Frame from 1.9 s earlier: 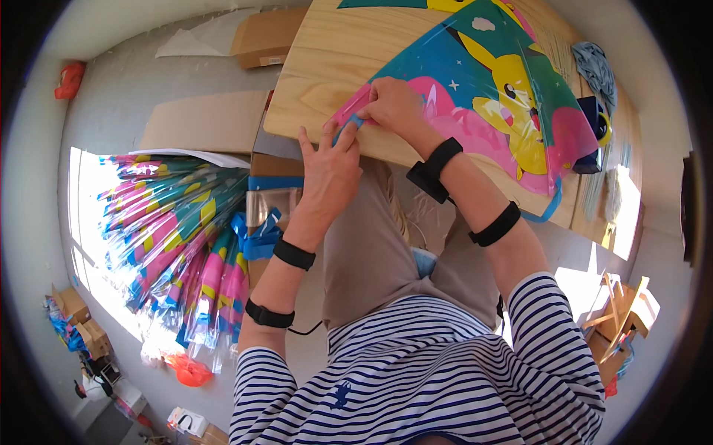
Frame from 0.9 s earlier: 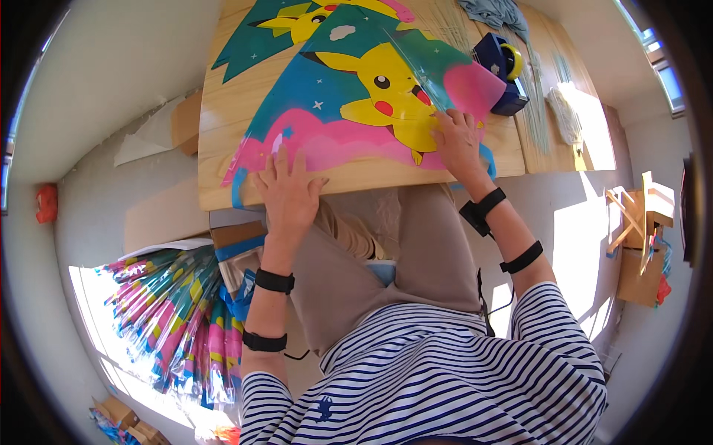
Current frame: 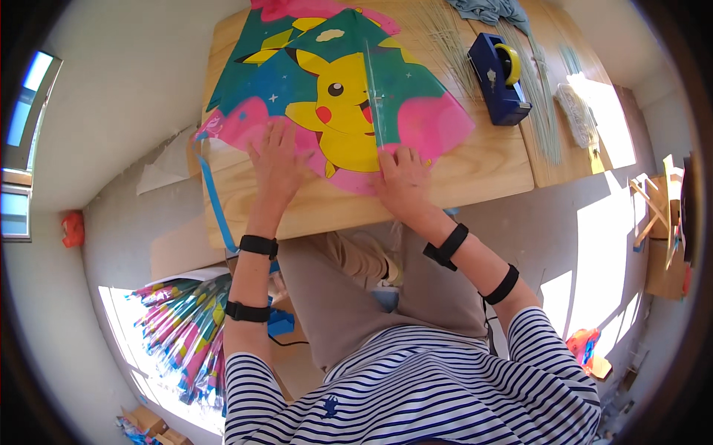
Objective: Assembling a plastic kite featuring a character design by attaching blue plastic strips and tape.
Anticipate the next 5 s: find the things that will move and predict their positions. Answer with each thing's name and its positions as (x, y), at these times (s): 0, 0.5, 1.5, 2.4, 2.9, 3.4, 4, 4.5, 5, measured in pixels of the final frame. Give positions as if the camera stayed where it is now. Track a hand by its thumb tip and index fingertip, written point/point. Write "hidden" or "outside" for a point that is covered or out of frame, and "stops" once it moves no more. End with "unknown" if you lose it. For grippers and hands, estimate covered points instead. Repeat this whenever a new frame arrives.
Pikachu plastic kite sheet: (340, 102) (334, 110) (340, 111) (362, 110) (357, 114) (346, 112) stops
bunch of blue plastic strips: (280, 323) (280, 323) (280, 323) (280, 323) (280, 323) (280, 323) (270, 314) (274, 309) (274, 309)
right hand: (381, 177)/(382, 157) (395, 187)/(396, 176) (414, 191)/(420, 186) (525, 127)/(528, 131) (409, 174)/(412, 142) (427, 188)/(426, 178) (302, 279)/(301, 275) (279, 322)/(280, 315) (284, 328)/(286, 320)

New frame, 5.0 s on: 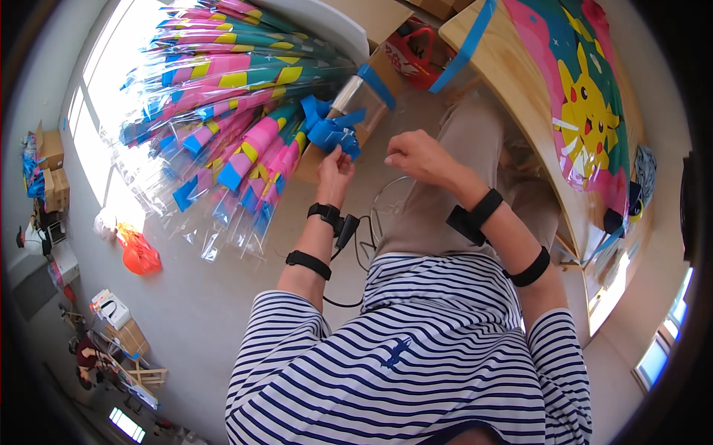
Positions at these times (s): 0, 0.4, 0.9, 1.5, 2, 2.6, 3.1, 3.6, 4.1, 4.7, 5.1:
left hand: (338, 145)/(339, 149) (340, 146)/(341, 148) (340, 147)/(341, 149) (343, 154)/(347, 154) (338, 160)/(340, 154) (335, 161)/(338, 163) (340, 155)/(343, 156) (341, 160)/(335, 162) (342, 159)/(338, 152) (334, 153)/(331, 143) (330, 150)/(322, 137)

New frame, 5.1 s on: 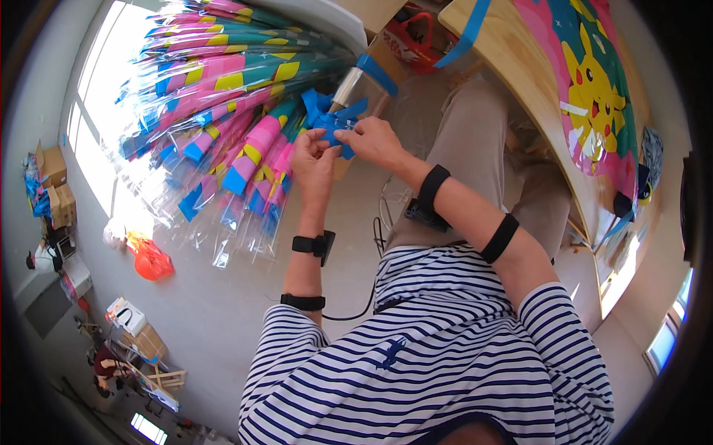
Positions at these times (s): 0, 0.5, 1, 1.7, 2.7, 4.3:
bunch of blue plastic strips: (333, 117) (333, 120) (338, 112) (333, 119) (359, 128) (359, 128)
blue plastic tail strip: hidden (338, 141) (333, 144) (417, 163) (570, 200) (583, 204)
left hand: (335, 145)/(325, 133) (327, 151)/(317, 139) (318, 115)/(320, 106) (314, 113)/(319, 106) (314, 90)/(312, 84) (597, 206)/(596, 198)
right hand: (340, 136)/(355, 143) (349, 145)/(354, 151) (343, 154)/(346, 161) (506, 203)/(501, 213) (616, 214)/(605, 214) (592, 221)/(583, 232)

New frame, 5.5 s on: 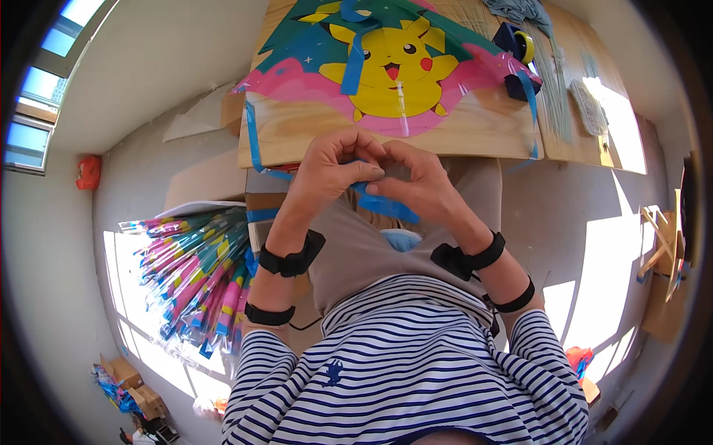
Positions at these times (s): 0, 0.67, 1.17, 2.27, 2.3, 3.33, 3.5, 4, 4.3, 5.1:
blue plastic tail strip: (384, 205) (379, 182) (396, 181) (400, 169) (400, 170) (406, 171) (408, 171) stops
left hand: (374, 172)/(373, 151) (376, 169)/(363, 151) (362, 181)/(359, 165) unknown
right hand: (383, 181)/(384, 160) (382, 178)/(385, 174) (413, 157)/(413, 160) (394, 175)/(391, 178) (394, 176)/(391, 179) (416, 174)/(420, 170) (480, 121)/(484, 119) (537, 93)/(540, 99) (511, 69)/(521, 69) (530, 73)/(534, 79)

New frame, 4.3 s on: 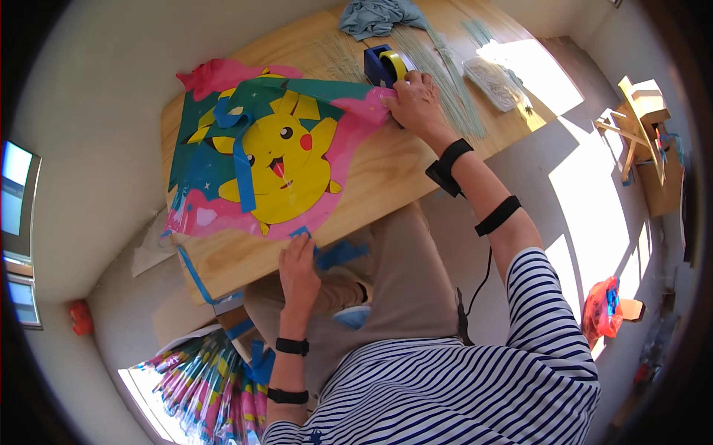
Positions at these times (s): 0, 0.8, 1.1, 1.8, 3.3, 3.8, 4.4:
blue plastic tail strip: (334, 255) (336, 254) (337, 255) (339, 253) (332, 256) (307, 236) (307, 237)
piece of clear tape: hidden hidden (418, 100) (427, 120) (338, 154) (313, 193) (290, 230)
left hand: (308, 262)/(312, 241) (309, 261)/(311, 241) (310, 262)/(311, 243) (311, 263)/(311, 241) (314, 263)/(314, 241) (320, 264)/(316, 239) (323, 264)/(316, 239)
right hand: (388, 98)/(399, 91) (412, 87)/(420, 89) (418, 87)/(421, 93) (435, 118)/(428, 118) (351, 147)/(353, 145) (293, 215)/(294, 217) (295, 218)/(298, 219)

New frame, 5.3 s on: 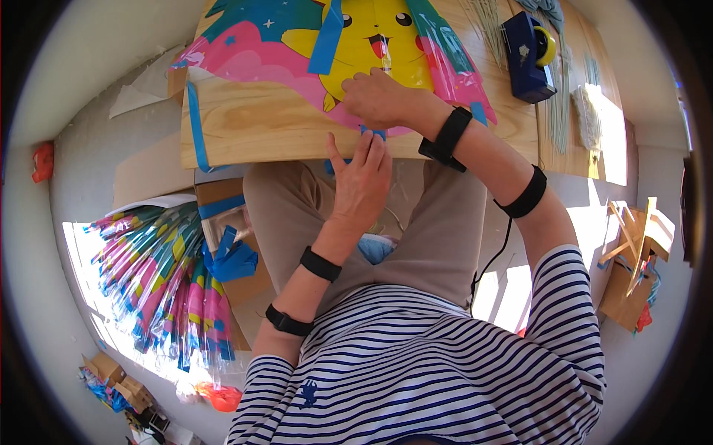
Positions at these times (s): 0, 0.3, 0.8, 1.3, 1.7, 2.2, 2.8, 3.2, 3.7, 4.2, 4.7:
blue plastic tail strip: (372, 136) (373, 132) (374, 133) (373, 133) (373, 133) (388, 168) (389, 170) (391, 171) (392, 172) (391, 170) (371, 134)
piece of clear tape: hidden hidden hidden hidden hidden hidden (536, 84) (535, 98) (531, 91) (524, 94) (373, 109)
right hand: (365, 111)/(363, 111) (369, 106)/(366, 102) (369, 111)/(371, 101) (367, 111)/(373, 102) (376, 102)/(379, 99) (546, 84)/(550, 88) (546, 81)/(546, 88) (542, 105)/(532, 107) (538, 95)/(531, 97) (523, 99)/(522, 104) (383, 108)/(385, 107)

